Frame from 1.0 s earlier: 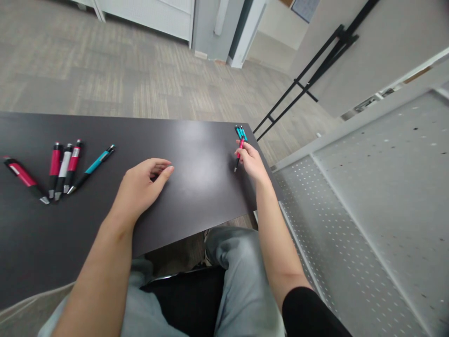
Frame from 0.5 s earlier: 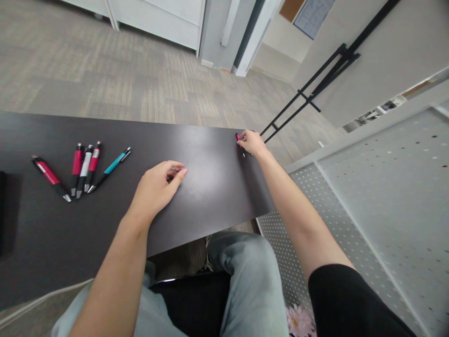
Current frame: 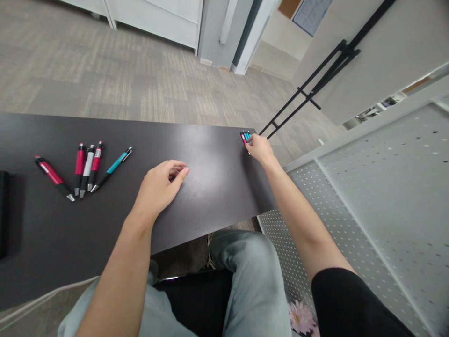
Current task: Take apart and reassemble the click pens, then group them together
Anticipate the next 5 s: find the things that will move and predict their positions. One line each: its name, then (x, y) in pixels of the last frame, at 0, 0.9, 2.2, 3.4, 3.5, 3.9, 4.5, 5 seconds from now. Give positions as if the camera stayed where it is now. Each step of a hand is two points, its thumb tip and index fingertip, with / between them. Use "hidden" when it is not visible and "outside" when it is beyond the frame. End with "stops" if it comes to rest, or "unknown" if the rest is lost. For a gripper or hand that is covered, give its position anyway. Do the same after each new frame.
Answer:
teal click pen (barrel): (114, 168) (114, 168) (117, 162) (230, 161) (232, 160) (224, 161) (184, 167) (180, 167)
left hand: (190, 170)/(188, 169) (190, 169)/(189, 169) (119, 171)/(105, 165) (178, 162)/(175, 162) (182, 164)/(182, 165) (207, 176)/(205, 168) (161, 149)/(167, 150) (160, 148)/(169, 149)
right hand: (248, 144)/(247, 144) (245, 146)/(245, 147) (193, 168)/(195, 172) (255, 147)/(240, 165) (256, 147)/(242, 164) (256, 148)/(235, 165) (188, 168)/(184, 177) (186, 170)/(185, 187)

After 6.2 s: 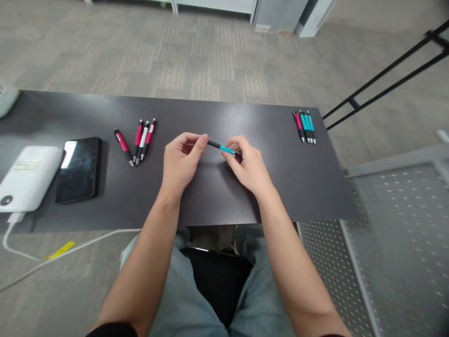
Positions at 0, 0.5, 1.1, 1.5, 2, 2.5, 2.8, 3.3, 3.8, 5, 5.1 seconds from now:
teal click pen (barrel): (226, 149) (234, 151) (234, 152) (225, 151) (210, 153) (211, 146) (217, 152) (212, 148) (217, 151) (237, 151) (241, 150)
left hand: (211, 136)/(208, 141) (206, 137)/(204, 138) (206, 155)/(206, 151) (219, 153)/(219, 138) (209, 138)/(214, 139) (205, 133)/(205, 135) (209, 135)/(206, 138) (209, 136)/(206, 138) (208, 135)/(206, 138) (183, 123)/(181, 125) (191, 129)/(184, 127)
right hand: (225, 154)/(222, 148) (229, 155)/(225, 149) (226, 157)/(226, 154) (222, 159)/(220, 156) (212, 156)/(212, 169) (209, 154)/(213, 154) (209, 157)/(217, 146) (209, 157)/(210, 156) (208, 155)/(212, 153) (225, 150)/(225, 153) (228, 148)/(228, 150)

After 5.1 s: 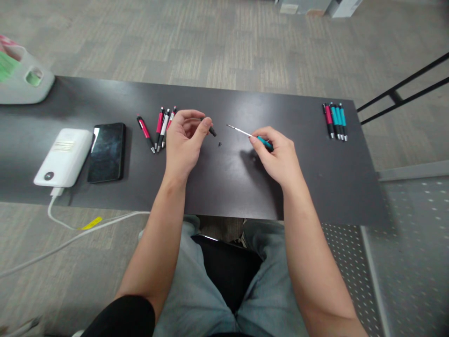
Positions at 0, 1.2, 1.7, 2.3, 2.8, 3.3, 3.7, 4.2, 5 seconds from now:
teal click pen (barrel): (265, 142) (273, 142) (272, 146) (279, 145) stops
black pen grip section: (212, 130) (226, 145) (226, 145) (226, 145) (226, 145) (227, 144) (224, 145) stops
white ink refill: (241, 131) (249, 131) (246, 138) (254, 136) stops
small pen spring: (231, 126) (240, 126) (237, 135) (231, 132) (231, 138) (231, 144) (231, 144) (231, 144) hidden
left hand: (214, 118)/(205, 116) (233, 154)/(231, 139) (232, 156)/(231, 136) (232, 135)/(234, 134) (245, 144)/(239, 148) (239, 148)/(237, 141) (236, 149)/(235, 144) (230, 150)/(232, 140) (232, 146)/(235, 146)
right hand: (251, 139)/(250, 142) (261, 138)/(258, 142) (258, 144)/(256, 147) (264, 144)/(263, 146) stops

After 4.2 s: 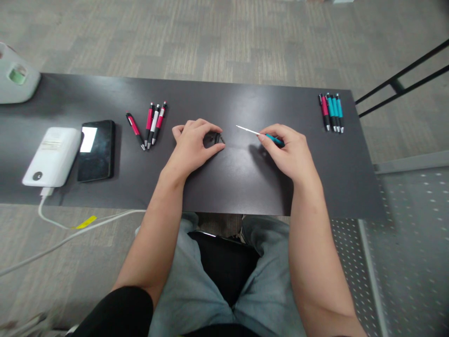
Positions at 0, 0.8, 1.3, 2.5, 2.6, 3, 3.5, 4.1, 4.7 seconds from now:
teal click pen (barrel): (274, 139) (273, 140) (273, 139) (275, 137) (266, 139) (256, 137) (257, 133) (250, 134) (251, 130)
white ink refill: (249, 130) (247, 131) (247, 131) (233, 133) (235, 136) (230, 139) (225, 137) stops
left hand: (222, 145)/(224, 135) (224, 141)/(227, 141) (224, 142)/(224, 139) (223, 135)/(217, 144) (225, 141)/(219, 150) (227, 152)/(223, 161) (226, 151)/(221, 160) (208, 131)/(204, 141) (205, 128)/(204, 131)
right hand: (261, 137)/(257, 140) (259, 137)/(256, 140) (259, 137)/(255, 140) (262, 136)/(259, 132) (254, 140)/(251, 138) (248, 139)/(237, 137) (257, 136)/(253, 124) (242, 138)/(243, 135) (245, 133)/(245, 133)

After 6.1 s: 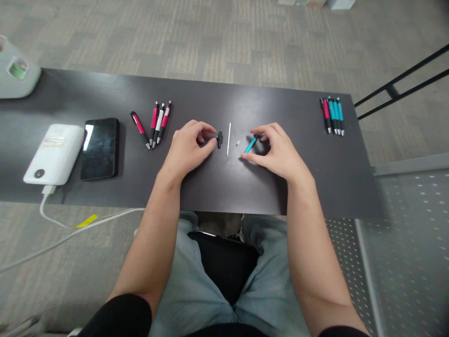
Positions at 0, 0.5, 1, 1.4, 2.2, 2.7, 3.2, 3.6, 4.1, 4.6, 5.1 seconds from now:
teal click pen (barrel): (252, 144) (246, 143) (246, 143) (246, 143) (246, 143) (245, 144) (251, 147) (257, 134) (250, 138) (264, 125) (276, 118)
white ink refill: (229, 139) (229, 139) (229, 139) (229, 139) (229, 139) (229, 139) (229, 139) (229, 139) (229, 139) (229, 138) (246, 146)
small white click mechanism piece: (238, 142) (238, 142) (238, 142) (238, 142) (238, 142) (238, 142) (237, 135) (237, 129) (237, 136) hidden hidden
left hand: (213, 142)/(218, 136) (215, 142)/(218, 138) (215, 140)/(219, 140) (215, 139)/(218, 139) (218, 146)/(225, 132) (227, 147)/(231, 134) (240, 138)/(244, 140) (236, 133)/(240, 130) (240, 136)/(240, 135) (232, 143)/(228, 139) (234, 149)/(233, 152)
right hand: (244, 157)/(248, 137) (267, 138)/(263, 126) (267, 135)/(262, 131) (264, 136)/(261, 132) (262, 136)/(260, 132) (252, 141)/(243, 139) (257, 152)/(251, 147) (258, 139)/(258, 136) (249, 143)/(250, 140) (254, 133)/(260, 126) (269, 122)/(274, 121)

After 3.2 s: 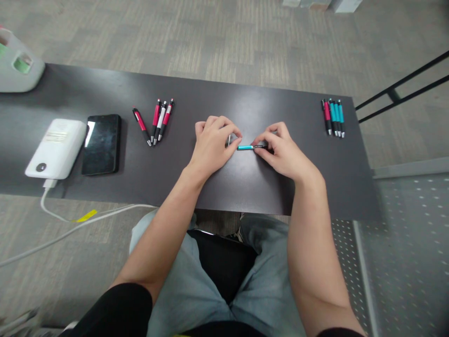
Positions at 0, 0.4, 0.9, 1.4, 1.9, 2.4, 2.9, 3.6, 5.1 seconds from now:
teal click pen (barrel): (251, 147) (257, 134) (251, 137) (265, 125) (277, 118) (268, 124) (262, 128) (249, 136) (237, 136)
white ink refill: (229, 140) (229, 140) (229, 140) (231, 137) (247, 145) (236, 109) (234, 125) (227, 129) (222, 118)
left hand: (241, 138)/(244, 139) (237, 132)/(241, 130) (241, 135)/(241, 134) (233, 142)/(229, 138) (234, 148)/(233, 151) (221, 123)/(218, 120) (216, 129)/(216, 124) (227, 130)/(224, 119) (231, 118)/(221, 118)
right hand: (257, 151)/(251, 147) (258, 139)/(258, 136) (250, 143)/(251, 139) (255, 133)/(261, 126) (270, 122)/(275, 121) (265, 129)/(268, 124) (260, 133)/(261, 128) (247, 139)/(244, 136) (237, 143)/(236, 140)

